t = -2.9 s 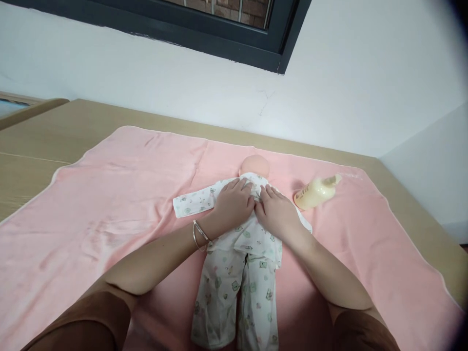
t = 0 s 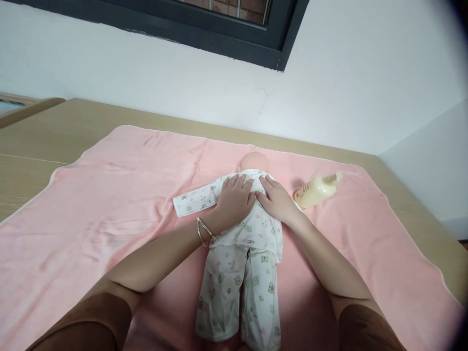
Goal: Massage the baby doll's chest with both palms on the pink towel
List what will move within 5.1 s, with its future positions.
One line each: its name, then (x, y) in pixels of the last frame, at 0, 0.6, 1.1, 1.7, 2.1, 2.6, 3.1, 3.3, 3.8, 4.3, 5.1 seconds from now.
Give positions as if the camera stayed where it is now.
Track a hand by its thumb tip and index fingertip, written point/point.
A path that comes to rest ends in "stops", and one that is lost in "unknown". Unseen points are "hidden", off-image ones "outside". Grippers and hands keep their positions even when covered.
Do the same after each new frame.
left hand: (251, 192)/(253, 180) (251, 191)/(250, 177) (251, 191)/(248, 182) (250, 192)/(250, 185) (251, 191)/(249, 178) (250, 190)/(249, 178) (244, 180)/(250, 178) (238, 175)/(246, 175) (238, 176)/(246, 175) (286, 224)/(295, 207) (309, 175)/(322, 190)
right hand: (256, 192)/(257, 177) (258, 190)/(261, 176) (258, 192)/(262, 178) (258, 197)/(260, 185) (258, 190)/(262, 178) (258, 189)/(260, 176) (247, 200)/(246, 180) (246, 203)/(243, 184) (247, 199)/(246, 181) (316, 178)/(311, 157) (342, 179)/(327, 174)

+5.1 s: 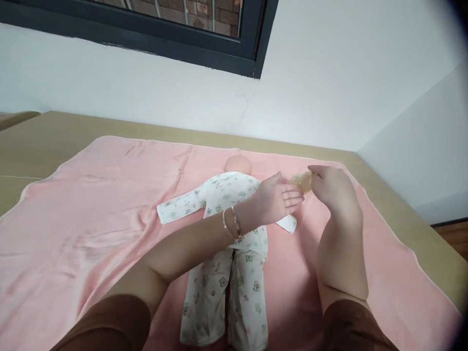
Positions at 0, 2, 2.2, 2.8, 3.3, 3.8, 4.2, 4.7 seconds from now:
right hand: (315, 175)/(303, 172) (214, 267)/(205, 217) (217, 261)/(209, 215) (235, 196)/(234, 174) (230, 202)/(232, 183) (229, 201)/(230, 182) (230, 219)/(218, 212) (228, 220)/(217, 207)

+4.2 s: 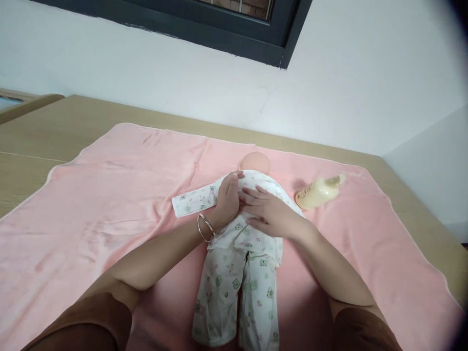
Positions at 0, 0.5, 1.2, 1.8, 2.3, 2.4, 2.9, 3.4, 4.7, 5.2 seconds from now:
left hand: (233, 175)/(243, 176) (236, 177)/(245, 176) (243, 180)/(248, 176) (250, 197)/(252, 187) (253, 193)/(251, 181) (254, 197)/(256, 185) (251, 192)/(247, 179) (252, 195)/(251, 181) (252, 195)/(245, 177) (252, 195)/(246, 178)
right hand: (247, 220)/(234, 211) (244, 220)/(233, 205) (250, 223)/(239, 221) (261, 194)/(264, 192) (257, 190)/(261, 184) (258, 193)/(258, 183) (258, 190)/(263, 185) (261, 195)/(264, 191) (261, 190)/(264, 187) (261, 190)/(263, 188)

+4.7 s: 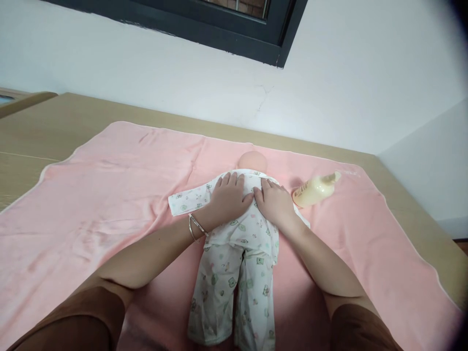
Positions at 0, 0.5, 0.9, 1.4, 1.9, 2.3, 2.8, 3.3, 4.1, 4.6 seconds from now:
left hand: (249, 193)/(242, 175) (249, 193)/(243, 176) (249, 193)/(243, 176) (251, 194)/(248, 178) (250, 191)/(246, 177) (251, 201)/(250, 181) (247, 202)/(250, 186) (249, 191)/(248, 177) stops
right hand: (257, 187)/(260, 185) (258, 188)/(260, 186) (258, 188)/(260, 187) (256, 190)/(259, 179) (257, 192)/(258, 180) (255, 200)/(256, 185) (252, 203)/(251, 184) (254, 194)/(260, 179) (255, 191)/(259, 176) (255, 191)/(255, 175)

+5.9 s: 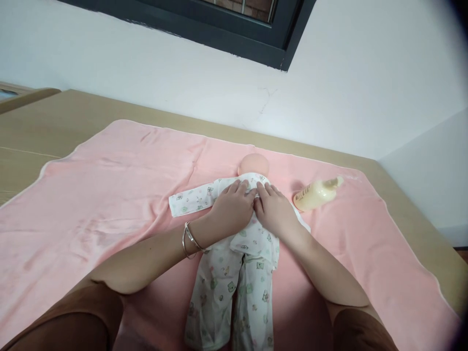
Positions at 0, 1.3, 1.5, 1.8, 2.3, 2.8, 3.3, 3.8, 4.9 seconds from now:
left hand: (251, 203)/(256, 189) (249, 191)/(250, 181) (248, 189)/(249, 180) (247, 189)/(250, 181) (236, 177)/(247, 179) (238, 177)/(248, 180) (243, 181)/(248, 181) (285, 237)/(295, 226) (282, 206)/(299, 218)
right hand: (258, 198)/(257, 182) (255, 193)/(259, 178) (256, 193)/(258, 178) (255, 191)/(253, 178) (248, 199)/(244, 182) (251, 198)/(247, 181) (255, 197)/(249, 180) (358, 174)/(356, 154) (331, 175)/(326, 161)

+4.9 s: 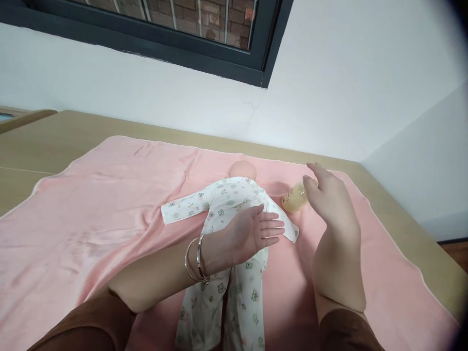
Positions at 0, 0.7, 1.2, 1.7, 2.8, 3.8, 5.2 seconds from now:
left hand: (264, 207)/(281, 218) (255, 215)/(273, 208) unknown
right hand: (305, 177)/(302, 165) (226, 298)/(215, 262) (214, 297)/(203, 265) (225, 230)/(216, 208) (238, 201)/(233, 186) (233, 208)/(230, 192) (246, 193)/(253, 196)

